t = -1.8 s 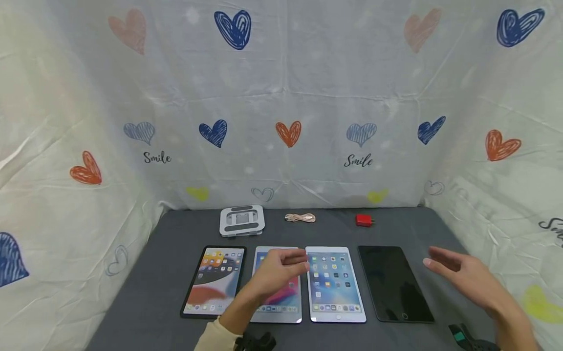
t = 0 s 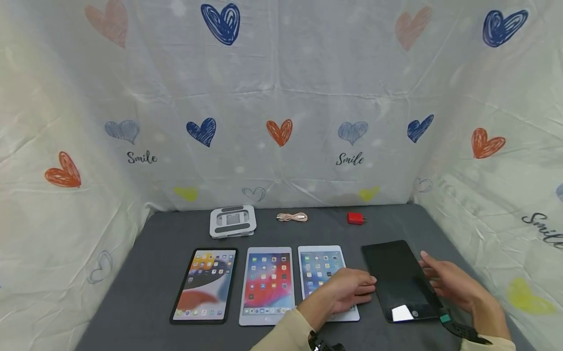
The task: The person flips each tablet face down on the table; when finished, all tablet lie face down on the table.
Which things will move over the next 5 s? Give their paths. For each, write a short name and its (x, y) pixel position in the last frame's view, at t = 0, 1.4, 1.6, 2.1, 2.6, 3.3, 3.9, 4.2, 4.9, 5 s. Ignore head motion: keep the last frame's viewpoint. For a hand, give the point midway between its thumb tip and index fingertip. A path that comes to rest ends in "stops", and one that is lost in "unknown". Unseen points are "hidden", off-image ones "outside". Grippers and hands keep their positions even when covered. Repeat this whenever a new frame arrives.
space gray tablet with dark screen: (401, 279) (376, 275) (368, 270) (358, 279) (380, 279) (384, 280) stops
left hand: (373, 279) (362, 239) (353, 240) (339, 248) (352, 256) (359, 261) (327, 258) (305, 260) (300, 273) (301, 274)

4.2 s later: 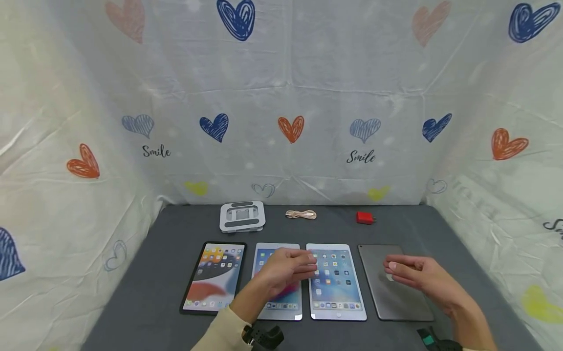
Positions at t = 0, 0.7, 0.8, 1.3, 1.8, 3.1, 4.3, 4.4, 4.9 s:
gold tablet with blue wallpaper: (335, 281) (335, 281) (335, 281) (336, 280) (339, 279) (362, 275) (330, 274) (326, 273) (325, 276)
left hand: (313, 258) (307, 271) (308, 272) (311, 274) (314, 275) (347, 257) (312, 249) (308, 251) (300, 259)
right hand: (387, 263) (357, 270) (356, 270) (357, 269) (363, 264) (373, 254) (335, 261) (338, 265) (344, 273)

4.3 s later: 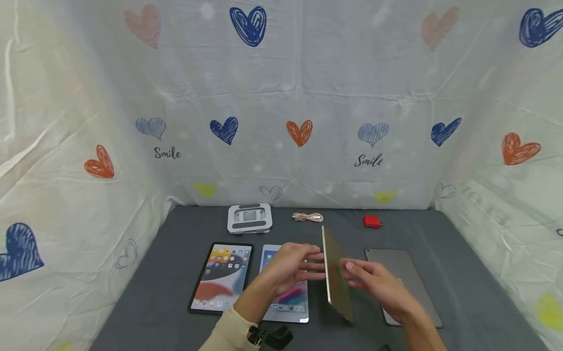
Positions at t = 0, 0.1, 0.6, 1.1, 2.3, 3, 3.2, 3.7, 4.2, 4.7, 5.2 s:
gold tablet with blue wallpaper: (337, 276) (334, 275) (332, 278) (340, 282) (347, 285) stops
gold tablet with red and blue wallpaper: (283, 282) (283, 282) (283, 282) (283, 282) (283, 282) (283, 282) (283, 282) (283, 282) (283, 281) (297, 279) (311, 281)
left hand: (319, 251) (315, 253) (307, 261) (316, 268) (303, 264) (251, 259) (248, 265) (253, 269) (259, 269) (276, 274) (297, 259)
right hand: (342, 263) (345, 267) (351, 276) (359, 276) (363, 274) (336, 264) (326, 265) (311, 270) (310, 268) (320, 261) (333, 255)

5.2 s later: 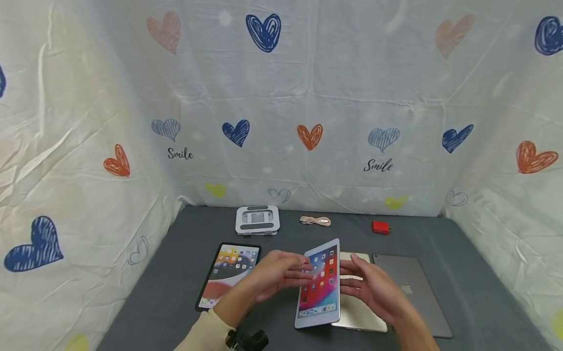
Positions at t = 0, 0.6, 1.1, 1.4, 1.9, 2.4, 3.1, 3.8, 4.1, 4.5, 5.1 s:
gold tablet with red and blue wallpaper: (319, 284) (301, 277) (284, 277) (281, 279) (285, 282) (293, 283) stops
left hand: (305, 261) (296, 248) (272, 245) (260, 251) (262, 260) (273, 264) (278, 270) (257, 259) (235, 256) (208, 257) (198, 261)
right hand: (341, 258) (309, 249) (297, 257) (307, 269) (311, 273) (318, 273) (319, 274) (314, 270) (299, 263) (279, 264) (261, 265)

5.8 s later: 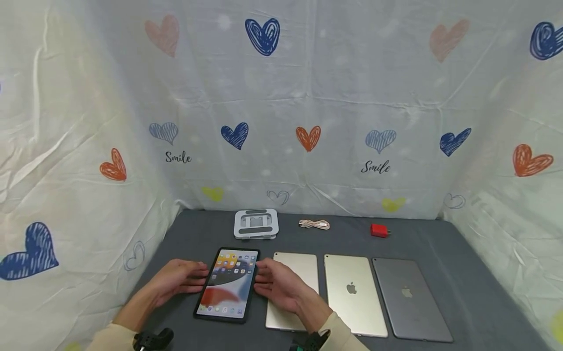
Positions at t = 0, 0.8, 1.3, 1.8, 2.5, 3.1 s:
dark gray tablet with thin black bezel: (229, 284) (253, 283) (255, 281) (242, 277) (230, 278) (225, 281)
left hand: (202, 268) (229, 272) (249, 251) (237, 244) (219, 246) (203, 252)
right hand: (255, 268) (274, 262) (269, 252) (246, 249) (244, 263) (250, 272)

